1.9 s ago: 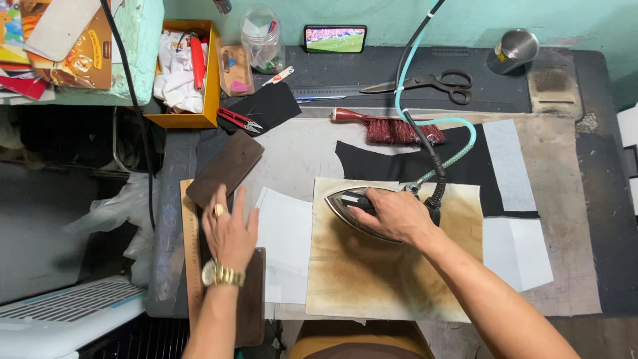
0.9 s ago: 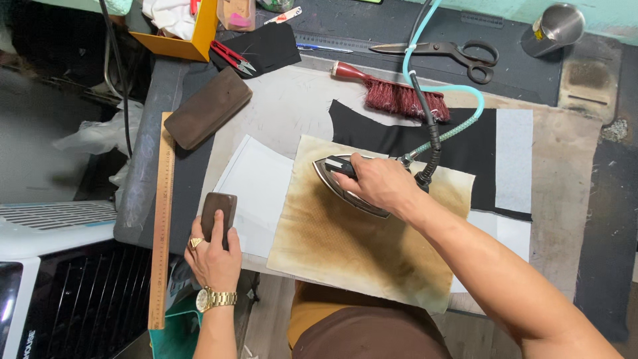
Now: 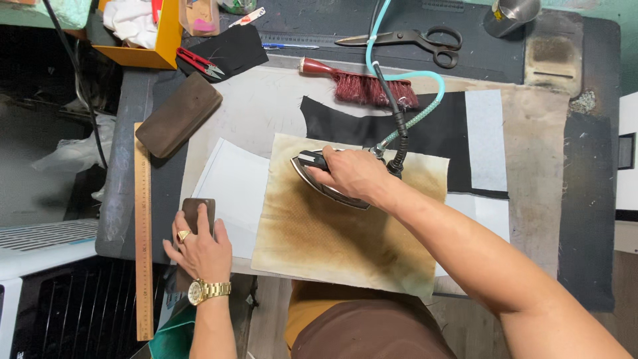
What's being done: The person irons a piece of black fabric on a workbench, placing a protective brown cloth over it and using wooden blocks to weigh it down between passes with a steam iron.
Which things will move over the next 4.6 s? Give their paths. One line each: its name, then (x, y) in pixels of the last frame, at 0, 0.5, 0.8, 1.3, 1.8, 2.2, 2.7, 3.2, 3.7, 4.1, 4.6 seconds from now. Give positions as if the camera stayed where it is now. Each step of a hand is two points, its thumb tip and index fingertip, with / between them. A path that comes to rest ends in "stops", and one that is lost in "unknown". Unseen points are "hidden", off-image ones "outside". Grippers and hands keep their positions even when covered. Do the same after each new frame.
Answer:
steam iron: (339, 177) (336, 177) (331, 175) (338, 176) (337, 174) (326, 169) (327, 160) (345, 167) (337, 159) stops
glossy dark wooden block: (196, 239) (196, 240) (196, 240) (196, 240) (196, 239) (196, 235) (198, 231) (208, 221) (209, 221) (207, 223) (199, 225)
right hand: (310, 170)/(335, 168) (308, 170)/(333, 167) (302, 167)/(327, 164) (310, 169)/(334, 166) (310, 169)/(334, 167) (298, 164)/(323, 163) (293, 163)/(319, 161) (300, 172)/(325, 169) (290, 164)/(318, 162) (299, 166)/(324, 161) (310, 171)/(338, 167)

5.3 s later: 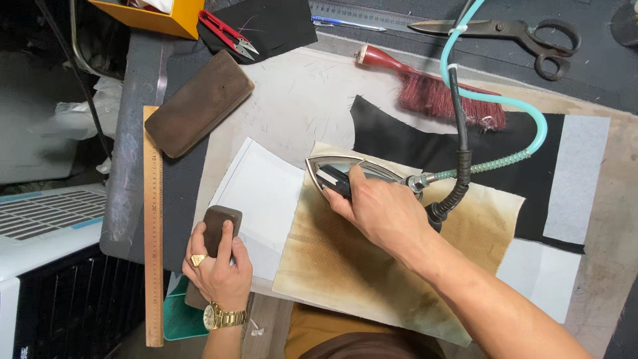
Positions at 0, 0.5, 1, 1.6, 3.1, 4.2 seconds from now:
steam iron: (367, 191) (397, 207) (396, 207) (380, 201) (381, 215) (384, 213)
left hand: (230, 238)/(229, 223) (229, 238)/(231, 223) (229, 238)/(230, 223) (227, 237)/(229, 223) (235, 250)/(205, 236) (470, 280)/(492, 267)
right hand: (327, 195)/(364, 191) (355, 212)/(391, 208) (357, 214)/(393, 211) (341, 205)/(375, 202) (342, 209)/(367, 202) (346, 204)/(369, 193)

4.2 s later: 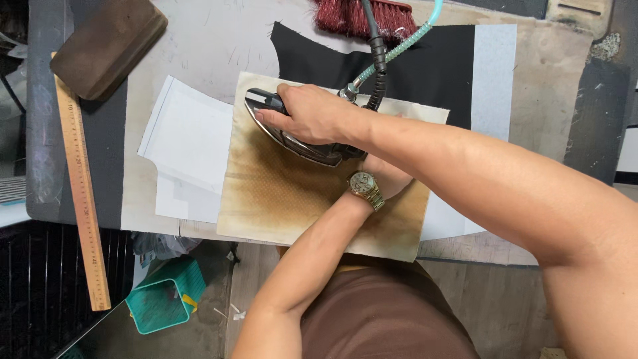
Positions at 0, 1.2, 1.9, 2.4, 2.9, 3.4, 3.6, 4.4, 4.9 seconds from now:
steam iron: (302, 127) (267, 105) (229, 87) (199, 76) (181, 64) outside (391, 90) (431, 209) (321, 182)
scorched brown pressing cloth: (331, 168) (331, 168) (331, 168) (331, 168) (331, 168) (331, 168) (331, 168) (331, 168) (346, 173)
left hand: (402, 195)/(421, 179) (334, 171)/(351, 159) (312, 168)/(329, 157) (316, 157)/(338, 144) (301, 138)/(325, 126) (309, 139)/(330, 114) (312, 136)/(331, 115) (222, 212)/(202, 214) (263, 212)/(262, 216)
right hand: (258, 115)/(287, 112) (222, 86)/(253, 88) (177, 62)/(216, 67) (137, 47)/(182, 56) (113, 32)/(165, 43) outside (371, 42)/(404, 78) (415, 210)/(424, 197) (290, 182)/(320, 170)

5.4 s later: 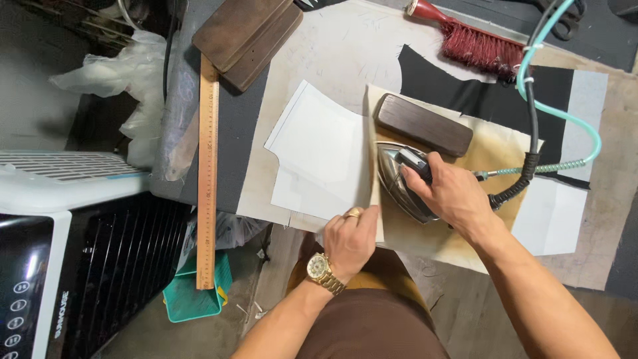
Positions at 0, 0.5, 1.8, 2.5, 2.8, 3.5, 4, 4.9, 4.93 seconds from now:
steam iron: (424, 185) (394, 194) (454, 193) (445, 189) (440, 191) (452, 193) (489, 210) (482, 207) (482, 208)
flat brown wooden block: (240, 25) (240, 25) (240, 25) (242, 15) (242, 18) (288, 116) stops
scorched brown pressing cloth: (449, 179) (435, 176) (432, 187) (432, 187) (432, 187) (432, 187) (432, 187) (443, 182) (439, 182)
left hand: (376, 216)/(377, 214) (337, 218)/(337, 207) (266, 101)/(265, 91) (254, 43)/(236, 7) (244, 41)/(233, 7) (325, 191)/(318, 191) (343, 212)/(317, 216) (352, 211)/(350, 201) (344, 216)/(341, 206)
right hand: (405, 174)/(429, 174) (376, 186)/(400, 189) (439, 185)/(454, 182) (429, 178)/(442, 177) (422, 188)/(439, 185) (429, 187)/(448, 179) (471, 195)/(490, 195) (465, 192)/(482, 194) (463, 191)/(481, 193)

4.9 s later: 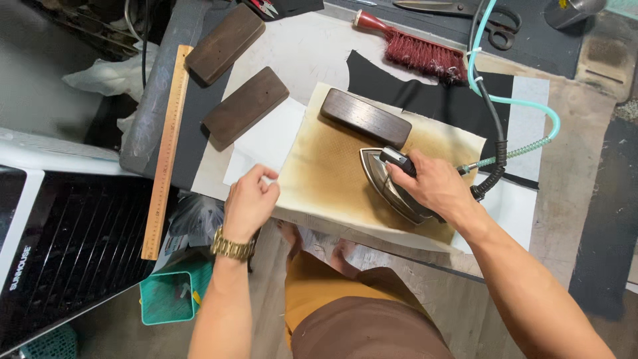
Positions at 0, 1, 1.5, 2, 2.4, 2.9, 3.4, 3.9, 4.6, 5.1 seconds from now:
steam iron: (409, 187) (327, 159) (337, 160) (338, 167) (329, 170) (304, 171) (327, 166) (335, 167) (425, 189) (399, 176)
left hand: (278, 187)/(279, 181) (245, 133)/(237, 112) (238, 131)/(234, 113) (236, 131)/(235, 114) (236, 131)/(233, 113) (234, 131)/(232, 114) (234, 132)/(233, 115) (236, 131)/(233, 114) (240, 134)/(236, 117) (241, 134)/(237, 116)
right hand: (388, 169)/(411, 176) (308, 150)/(334, 154) (319, 146)/(343, 154) (314, 164)/(337, 165) (313, 147)/(334, 161) (297, 140)/(314, 159) (314, 149)/(338, 157) (314, 166)/(333, 163) (411, 184)/(432, 183) (378, 173)/(398, 174)

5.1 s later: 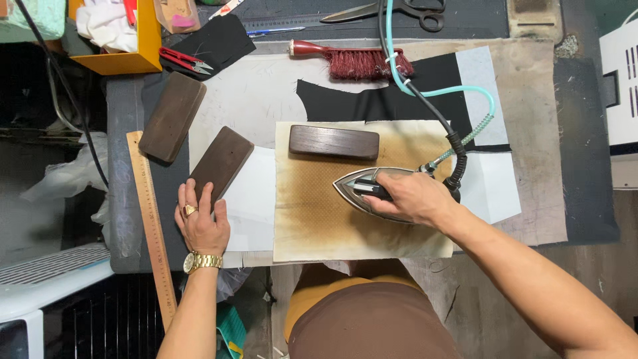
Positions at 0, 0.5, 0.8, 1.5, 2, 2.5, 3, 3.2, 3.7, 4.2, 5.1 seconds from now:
steam iron: (387, 194) (380, 202) (367, 195) (342, 200) (395, 201) (366, 198) (348, 198) (343, 198) (325, 187) (318, 206) (318, 212)
right hand: (367, 199)/(385, 191) (363, 205)/(380, 196) (347, 199)/(366, 191) (320, 210)/(339, 202) (382, 207)/(401, 197) (348, 206)/(367, 196) (329, 208)/(348, 196) (323, 208)/(341, 198) (297, 189)/(322, 181) (298, 226)/(316, 211) (291, 210)/(314, 203)

